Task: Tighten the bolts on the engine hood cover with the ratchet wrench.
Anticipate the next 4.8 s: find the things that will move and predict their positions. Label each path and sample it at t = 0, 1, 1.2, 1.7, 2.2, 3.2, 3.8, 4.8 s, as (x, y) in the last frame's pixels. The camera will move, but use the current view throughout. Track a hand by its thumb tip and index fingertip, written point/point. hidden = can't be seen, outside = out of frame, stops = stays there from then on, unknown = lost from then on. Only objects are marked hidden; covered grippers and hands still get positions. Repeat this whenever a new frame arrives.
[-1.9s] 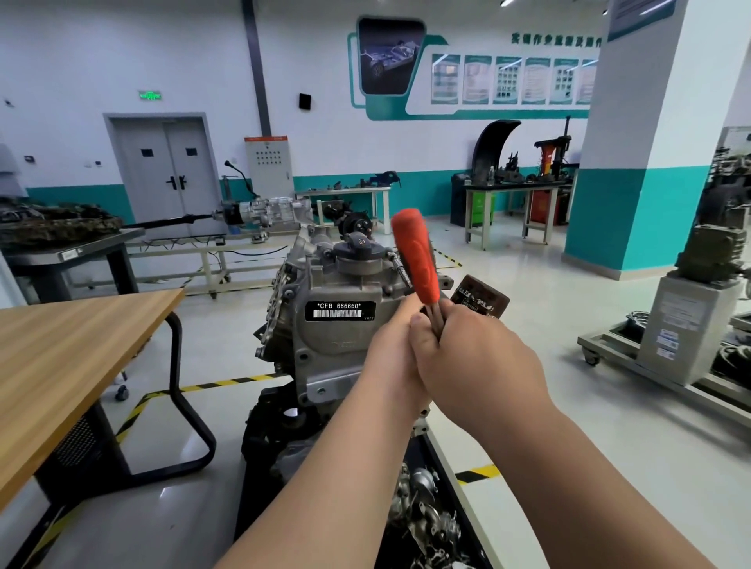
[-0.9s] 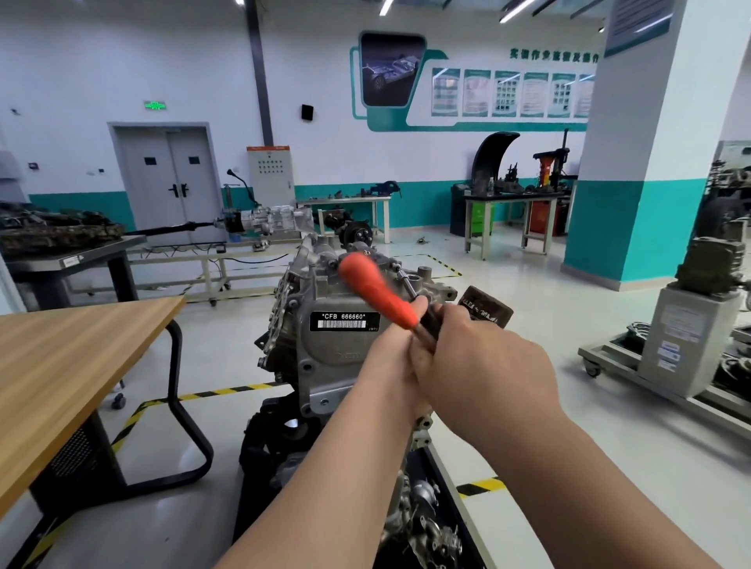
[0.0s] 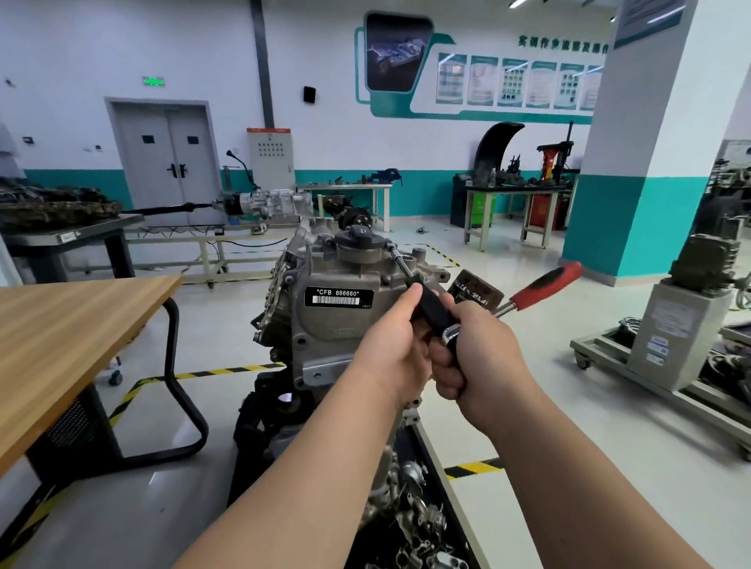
red-handled ratchet wrench with black extension: (506, 309) (523, 314) (524, 299) (423, 268) (461, 274) (463, 264) (474, 255) (439, 256)
left hand: (421, 285)/(454, 301) (433, 269)/(457, 313) (437, 264)/(468, 296) (419, 271)/(449, 280) (435, 274)/(459, 293) (440, 268)/(454, 296) (428, 268)/(464, 284) (424, 275)/(459, 282)
right hand: (442, 307)/(428, 329) (441, 279)/(434, 305) (442, 273)/(435, 289) (410, 276)/(441, 312) (424, 281)/(418, 307) (432, 283)/(440, 323) (440, 260)/(444, 289) (425, 265)/(445, 267)

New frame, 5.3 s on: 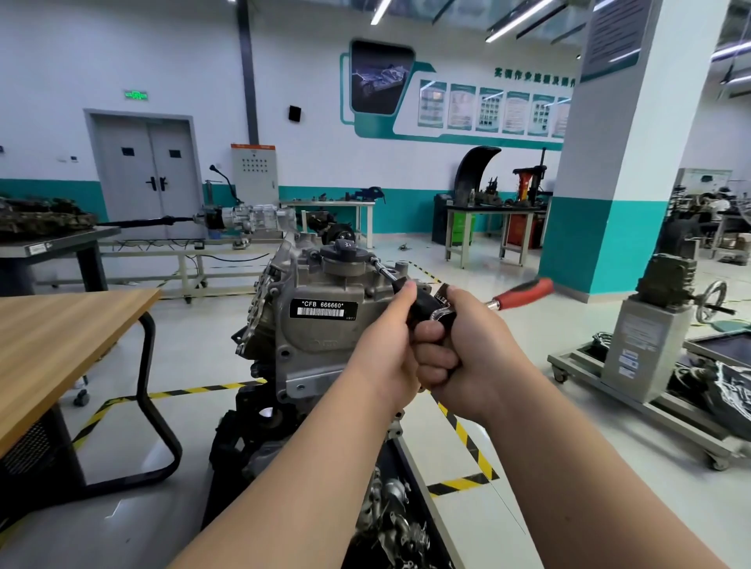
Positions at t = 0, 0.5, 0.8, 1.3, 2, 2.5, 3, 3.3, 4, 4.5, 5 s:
red-handled ratchet wrench with black extension: (492, 305) (492, 305) (415, 279) (484, 285) (451, 266) (422, 279) (486, 326) (478, 286) (475, 282) (492, 337) (392, 297)
left hand: (416, 286)/(441, 318) (419, 289)/(442, 315) (418, 288)/(441, 296) (407, 286)/(442, 301) (399, 273)/(435, 290) (387, 293)/(422, 298) (403, 288)/(428, 314) (406, 284)/(439, 305) (399, 290)/(436, 299) (412, 294)/(433, 329) (410, 297)/(437, 304)
right hand: (440, 289)/(416, 301) (445, 298)/(424, 319) (412, 279)/(439, 267) (438, 287)/(421, 316) (415, 274)/(410, 308) (391, 282)/(400, 293) (434, 298)/(418, 300) (431, 283)/(413, 316) (433, 282)/(418, 314) (439, 311)/(426, 314) (396, 291)/(419, 289)

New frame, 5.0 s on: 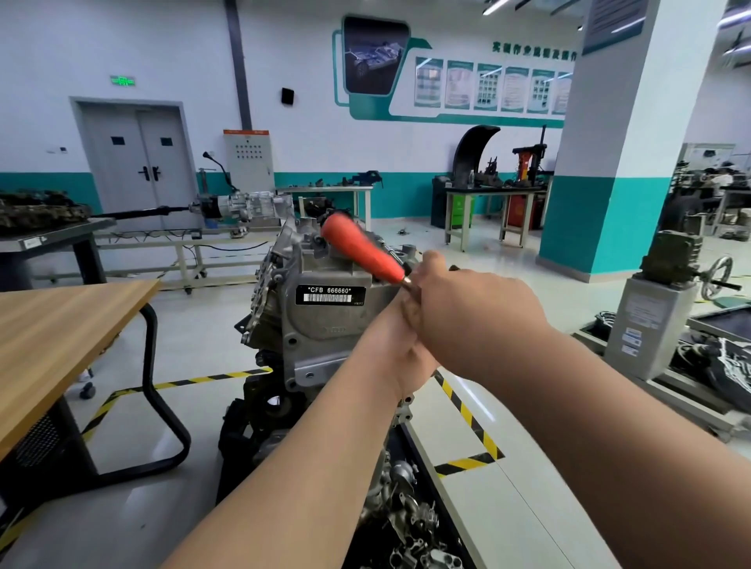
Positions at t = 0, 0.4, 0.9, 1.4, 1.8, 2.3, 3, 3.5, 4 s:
red-handled ratchet wrench with black extension: (404, 280) (458, 251) (518, 337) (489, 264) (405, 277) (505, 313) (460, 284) (493, 339) (462, 278)
left hand: (421, 280)/(450, 286) (408, 271)/(448, 278) (427, 286)/(453, 314) (425, 278)/(444, 295) (422, 279)/(440, 288) (415, 275)/(435, 294) (429, 287)/(449, 296) (404, 278)/(444, 293) (419, 282)/(456, 296)
right hand: (408, 273)/(432, 270) (424, 259)/(429, 283) (449, 299)/(442, 302) (446, 271)/(435, 308) (400, 278)/(424, 267) (446, 277)/(424, 279) (430, 296)/(439, 286) (439, 298)/(418, 284) (431, 287)/(442, 284)

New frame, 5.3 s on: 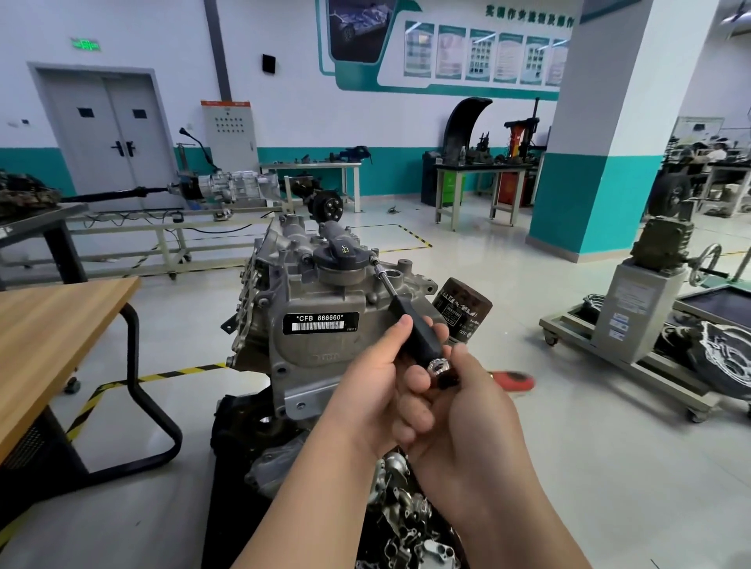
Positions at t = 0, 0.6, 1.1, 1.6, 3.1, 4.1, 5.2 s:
red-handled ratchet wrench with black extension: (495, 380) (479, 327) (444, 373) (497, 359) (471, 312) (459, 359) (470, 307)
left hand: (411, 316)/(448, 333) (418, 310)/(435, 328) (415, 318)/(447, 336) (420, 317)/(442, 358) (429, 311)/(447, 335) (415, 319)/(453, 335) (412, 311)/(445, 326)
right hand: (447, 341)/(420, 327) (422, 339)/(433, 321) (442, 344)/(435, 326) (443, 341)/(413, 363) (431, 330)/(459, 305) (460, 329)/(447, 318) (426, 324)/(433, 310)

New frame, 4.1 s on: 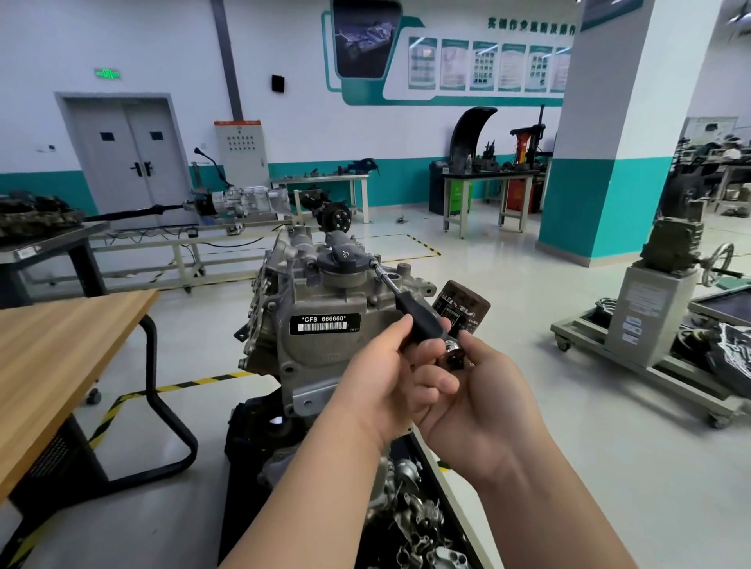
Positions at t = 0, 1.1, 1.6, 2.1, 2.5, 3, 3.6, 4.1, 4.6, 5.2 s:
red-handled ratchet wrench with black extension: (452, 352) (461, 303) (494, 361) (398, 308) (478, 309) (501, 381) (470, 301) (474, 306) (444, 361) (417, 306)
left hand: (411, 316)/(446, 330) (408, 308)/(439, 322) (417, 311)/(436, 346) (413, 298)/(439, 322) (400, 301)/(444, 318) (404, 309)/(433, 335) (415, 304)/(438, 324) (406, 302)/(432, 315) (419, 308)/(444, 324) (414, 300)/(428, 323)
right hand: (452, 324)/(439, 314) (419, 319)/(428, 307) (433, 333)/(411, 339) (409, 326)/(415, 259) (426, 310)/(422, 314) (432, 334)/(426, 323) (425, 314)/(438, 306) (426, 314)/(432, 313) (442, 331)/(423, 313) (396, 327)/(420, 283)

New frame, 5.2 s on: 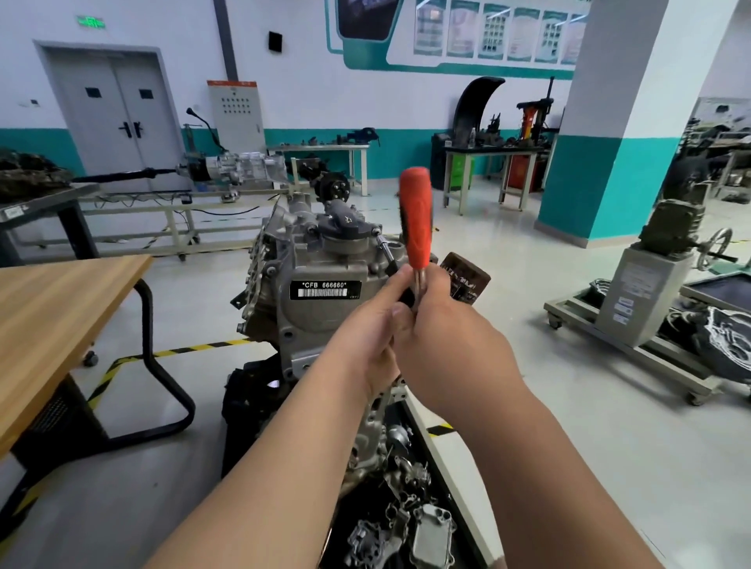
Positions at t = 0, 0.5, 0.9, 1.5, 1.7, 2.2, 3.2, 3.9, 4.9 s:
red-handled ratchet wrench with black extension: (420, 275) (496, 333) (490, 284) (466, 272) (487, 295) (494, 339) (490, 287) (487, 277) (486, 283)
left hand: (417, 268)/(430, 292) (403, 278)/(433, 306) (412, 268)/(441, 304) (408, 281)/(439, 289) (407, 282)/(440, 293) (414, 279)/(434, 299) (410, 275)/(434, 303) (424, 273)/(446, 304) (424, 278)/(440, 295)
right hand: (399, 294)/(424, 252) (433, 292)/(416, 290) (433, 280)/(412, 310) (415, 286)/(423, 281) (434, 292)/(414, 297) (439, 301)/(426, 290) (434, 284)/(416, 306) (434, 282)/(427, 304) (436, 287)/(427, 304)

